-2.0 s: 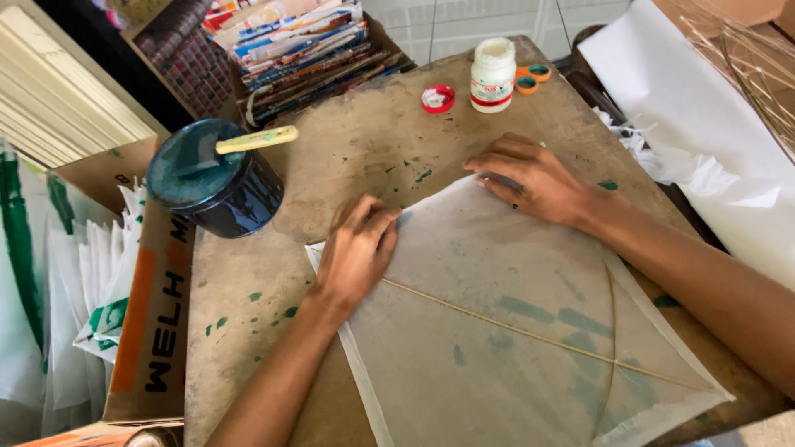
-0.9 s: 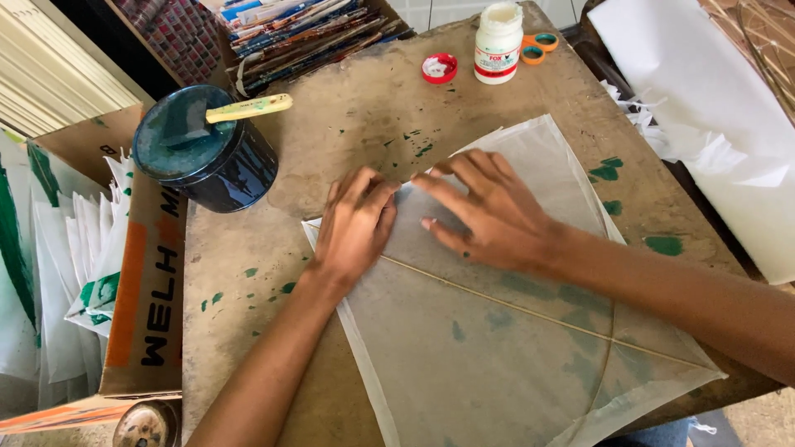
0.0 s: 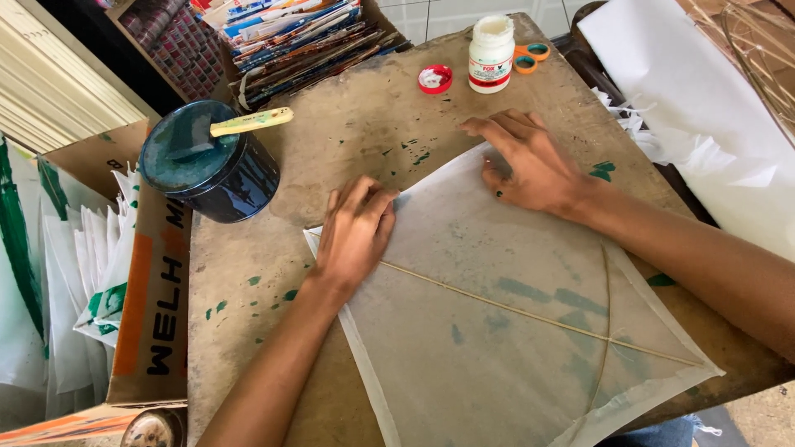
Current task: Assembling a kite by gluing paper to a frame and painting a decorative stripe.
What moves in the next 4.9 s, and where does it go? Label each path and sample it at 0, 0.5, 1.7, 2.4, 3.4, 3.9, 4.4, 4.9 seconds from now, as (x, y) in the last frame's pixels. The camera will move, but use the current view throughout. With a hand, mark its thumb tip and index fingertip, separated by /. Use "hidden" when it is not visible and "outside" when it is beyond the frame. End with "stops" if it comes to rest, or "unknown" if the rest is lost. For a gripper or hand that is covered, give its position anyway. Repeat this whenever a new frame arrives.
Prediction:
right hand: (487, 160)/(461, 124) (485, 163)/(461, 135) (483, 165)/(467, 162) (484, 166)/(470, 169) (483, 165)/(472, 169) (486, 168)/(469, 168) (486, 165)/(459, 161) (487, 165)/(462, 159)

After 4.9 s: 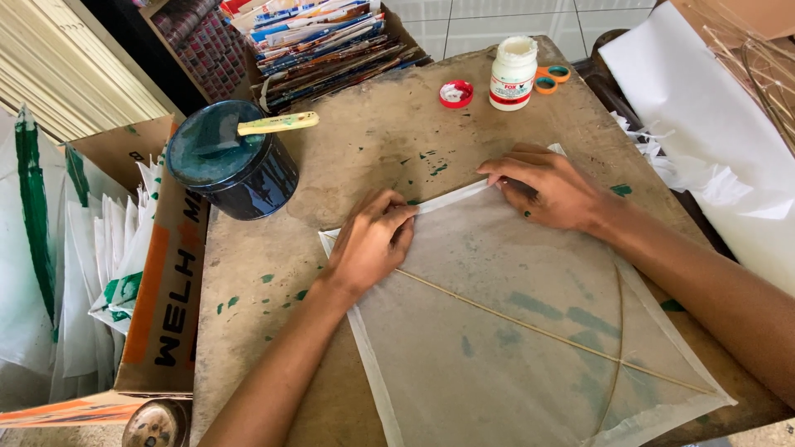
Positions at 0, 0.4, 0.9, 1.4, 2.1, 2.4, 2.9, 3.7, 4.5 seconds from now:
left hand: (407, 220)/(416, 215) (405, 225)/(418, 217) (394, 231)/(413, 221) (415, 233)/(433, 211) (462, 222)/(469, 198) (478, 205)/(472, 189) (477, 191)/(471, 190) (480, 188)/(481, 188) (483, 190)/(490, 185)
right hand: (506, 177)/(483, 170) (506, 180)/(482, 172) (506, 180)/(482, 171) (508, 182)/(482, 174) (506, 182)/(481, 173) (506, 182)/(487, 177) (536, 176)/(522, 161) (554, 157)/(532, 138) (543, 164)/(540, 154)

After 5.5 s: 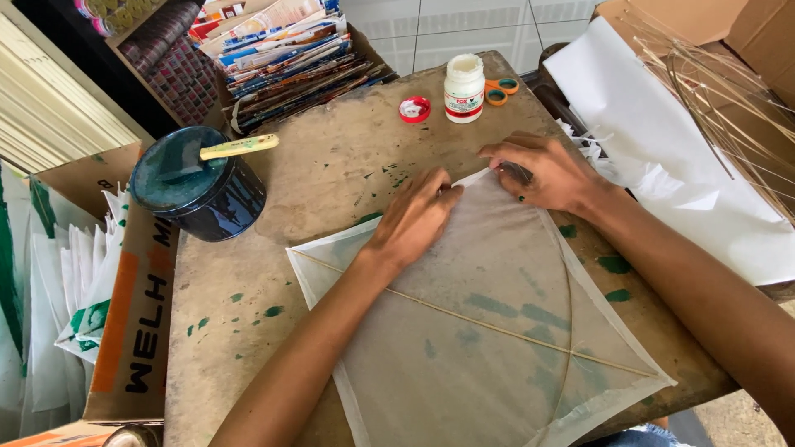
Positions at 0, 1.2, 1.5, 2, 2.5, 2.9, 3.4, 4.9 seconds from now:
left hand: (446, 200)/(458, 195) (445, 207)/(452, 206) (475, 213)/(497, 183) (479, 216)/(498, 191) (477, 229)/(493, 194) (464, 231)/(481, 191) (421, 246)/(430, 195) (365, 247)/(394, 216)
right hand: (505, 167)/(486, 160) (519, 167)/(485, 160) (515, 172)/(492, 162) (518, 173)/(498, 173) (516, 175)/(491, 167) (508, 188)/(468, 162) (487, 202)/(441, 174) (484, 203)/(441, 163)

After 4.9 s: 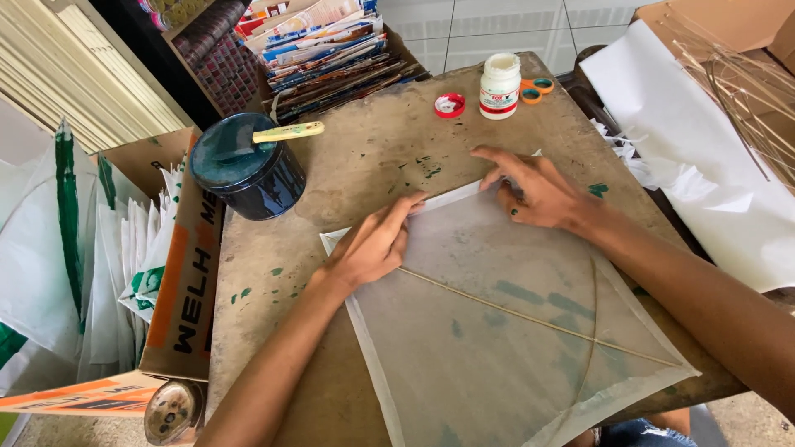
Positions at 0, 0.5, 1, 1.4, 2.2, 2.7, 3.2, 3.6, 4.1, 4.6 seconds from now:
left hand: (398, 228)/(427, 200) (456, 210)/(488, 190) (502, 195)/(515, 188) (502, 199)/(520, 180) (417, 237)/(440, 214) (382, 253)/(400, 226) (355, 255)/(372, 225) (345, 261)/(357, 219) (345, 267)/(355, 222) (355, 267)/(366, 227)
right hand: (513, 191)/(474, 150) (549, 177)/(511, 122) (559, 170)/(521, 118) (554, 169)/(521, 121) (510, 195)/(469, 162) (466, 217)/(422, 187) (449, 221)/(411, 188) (434, 224)/(386, 196) (429, 226)/(383, 204) (439, 224)/(392, 190)

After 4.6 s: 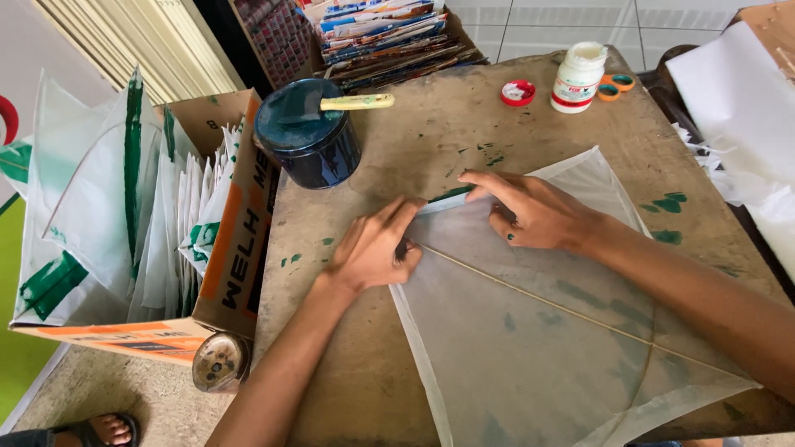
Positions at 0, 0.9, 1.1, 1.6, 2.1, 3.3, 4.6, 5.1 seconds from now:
white paper kite: (549, 300) (545, 297) (541, 297) (540, 308) (516, 302) (453, 222) (556, 242) (503, 249)
left hand: (410, 246)/(426, 206) (488, 184)/(487, 188) (506, 186)/(499, 179) (531, 178)/(521, 169) (553, 130)/(556, 122) outside (405, 192)/(402, 200) (376, 201)/(382, 206)
right hand: (503, 212)/(460, 171) (586, 169)/(572, 127) (596, 158)/(581, 130) (596, 149)/(608, 97) (585, 120)/(589, 84) outside (598, 20)/(581, 41) (584, 160)/(565, 112)

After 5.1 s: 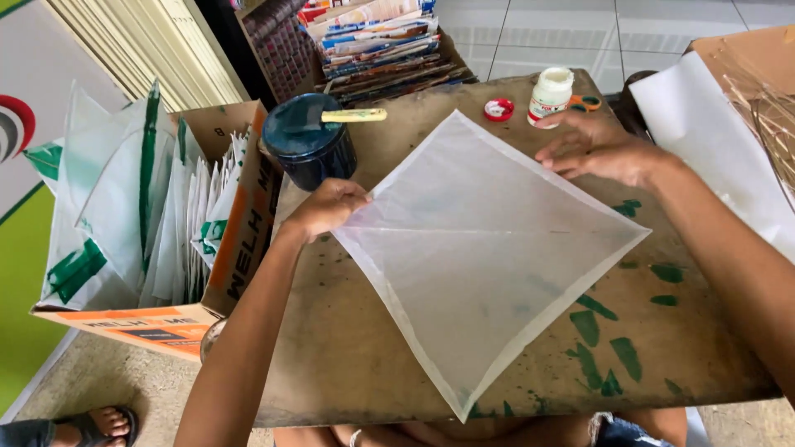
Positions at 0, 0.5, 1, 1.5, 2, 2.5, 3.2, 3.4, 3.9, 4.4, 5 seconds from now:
foam brush with yellow handle: (337, 117) (337, 117) (337, 117) (337, 117) (337, 111) (333, 103) (420, 190) (394, 203) (369, 208) (366, 210) (357, 211)
left hand: (366, 200)/(371, 205) (377, 205)/(372, 215) (394, 210)/(373, 207) (390, 204)/(373, 200) (376, 243)/(368, 223) (366, 242)/(360, 223) (353, 249)/(348, 232) (338, 245)/(339, 221) (322, 241)/(333, 219) stops
right hand: (548, 167)/(534, 126) (534, 181)/(526, 146) (528, 181)/(515, 151) (454, 162)/(459, 140) (352, 93)/(372, 103) (350, 90)/(363, 99) (448, 154)/(429, 162) (419, 171)/(403, 179) (390, 184)/(381, 197) (388, 186)/(379, 200) (376, 186)/(364, 178)

